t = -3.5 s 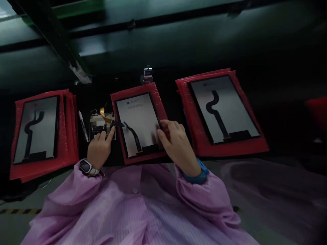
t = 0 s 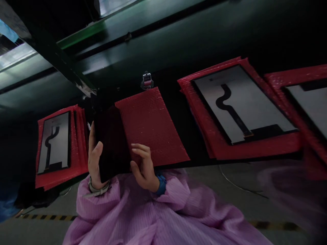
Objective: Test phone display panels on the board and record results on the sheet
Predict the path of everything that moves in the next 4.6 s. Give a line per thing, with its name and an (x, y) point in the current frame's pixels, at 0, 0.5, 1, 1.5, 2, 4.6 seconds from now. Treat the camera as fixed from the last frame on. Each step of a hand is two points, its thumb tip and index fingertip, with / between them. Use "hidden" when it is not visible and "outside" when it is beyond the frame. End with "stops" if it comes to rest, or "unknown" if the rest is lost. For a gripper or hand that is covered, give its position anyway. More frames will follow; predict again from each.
black display panel with silver back: (111, 140) (111, 140) (110, 128) (136, 131) (139, 136) (130, 129)
right hand: (133, 162)/(132, 151) (134, 162)/(131, 152) (112, 208)/(106, 171) (157, 164)/(160, 135) (174, 152)/(175, 132) (141, 152)/(133, 147)

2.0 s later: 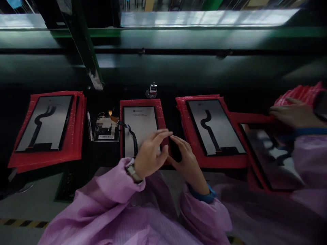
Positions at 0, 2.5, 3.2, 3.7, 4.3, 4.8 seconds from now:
black display panel with silver back: (141, 131) (141, 120) (139, 132) (139, 132) (139, 132) (140, 137)
left hand: (165, 144)/(171, 133) (121, 140)/(123, 137) (120, 117)/(119, 124) (120, 121)/(121, 124) (114, 126)/(108, 112) (144, 161)/(136, 141)
right hand: (165, 153)/(170, 136) (146, 142)/(139, 136) (121, 127)/(121, 128) (123, 127)/(122, 128) (141, 106)/(137, 109) (148, 110)/(149, 111)

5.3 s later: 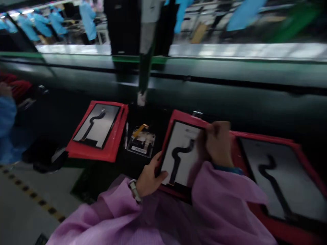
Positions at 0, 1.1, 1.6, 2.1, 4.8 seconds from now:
black display panel with silver back: (184, 155) (193, 153) (188, 151) (184, 150) (189, 153)
right hand: (207, 127)/(208, 128) (170, 175)/(177, 150) unknown

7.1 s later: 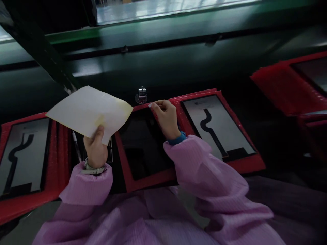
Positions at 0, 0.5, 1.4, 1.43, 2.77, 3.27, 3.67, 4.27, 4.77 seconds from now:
white and yellow label sheet: (90, 112) (83, 105) (82, 106) (82, 106) hidden hidden hidden hidden hidden
small white sticker: (150, 105) (146, 108) (145, 112) (145, 112) (142, 114) stops
left hand: (104, 125)/(98, 118) (102, 126)/(95, 117) (102, 127)/(98, 119) (103, 127)/(98, 119) (125, 139)/(129, 129) (133, 145)/(141, 143) (134, 147)/(141, 146) (138, 148)/(144, 145) (129, 144)/(136, 137)
right hand: (151, 103)/(151, 106) (147, 106)/(149, 109) (146, 110)/(148, 113) (146, 110)/(148, 113) unknown

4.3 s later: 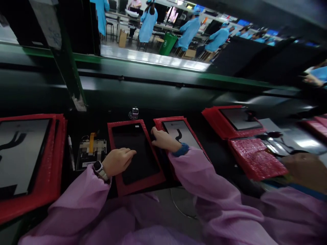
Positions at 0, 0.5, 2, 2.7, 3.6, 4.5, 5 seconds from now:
blue pen: hidden (131, 149) (142, 127) (156, 125) (154, 123) stops
left hand: (131, 156)/(136, 154) (127, 148)/(132, 144) (134, 142)/(133, 152) (142, 156)/(141, 164) (143, 157)/(142, 164) stops
right hand: (153, 140)/(152, 133) (124, 142)/(120, 147) (128, 139)/(130, 146) (142, 122)/(144, 123) (141, 122)/(146, 127) stops

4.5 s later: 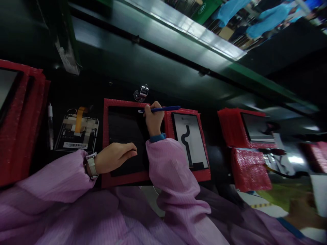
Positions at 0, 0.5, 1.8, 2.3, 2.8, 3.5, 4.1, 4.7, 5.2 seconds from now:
black display panel with silver back: (129, 142) (129, 142) (129, 142) (129, 142) (129, 142) (129, 142) (129, 142) (129, 142) (129, 133)
red bubble-wrap sleeve: (130, 144) (130, 144) (130, 144) (130, 144) (130, 144) (130, 144) (130, 144) (130, 144) (131, 133)
small white sticker: (141, 112) (141, 112) (141, 112) (141, 112) (141, 112) (141, 112) (141, 112) (141, 112) (135, 98)
blue pen: (161, 110) (163, 109) (170, 114) (155, 121) (155, 127) (161, 155) (175, 125) (155, 109) hidden
left hand: (137, 151)/(135, 155) (137, 151)/(135, 156) (134, 141)/(133, 148) (133, 136)/(131, 143) (134, 138)/(131, 141) (130, 149)/(125, 160) (137, 158)/(139, 153) (128, 162)/(133, 160) unknown
right hand: (147, 106)/(151, 112) (148, 106)/(152, 112) (152, 105)/(153, 114) (138, 117)/(142, 129) (134, 125)/(128, 133) (132, 150)/(120, 141) (151, 125)/(150, 119) (148, 120)/(147, 120) (142, 108)/(143, 104)

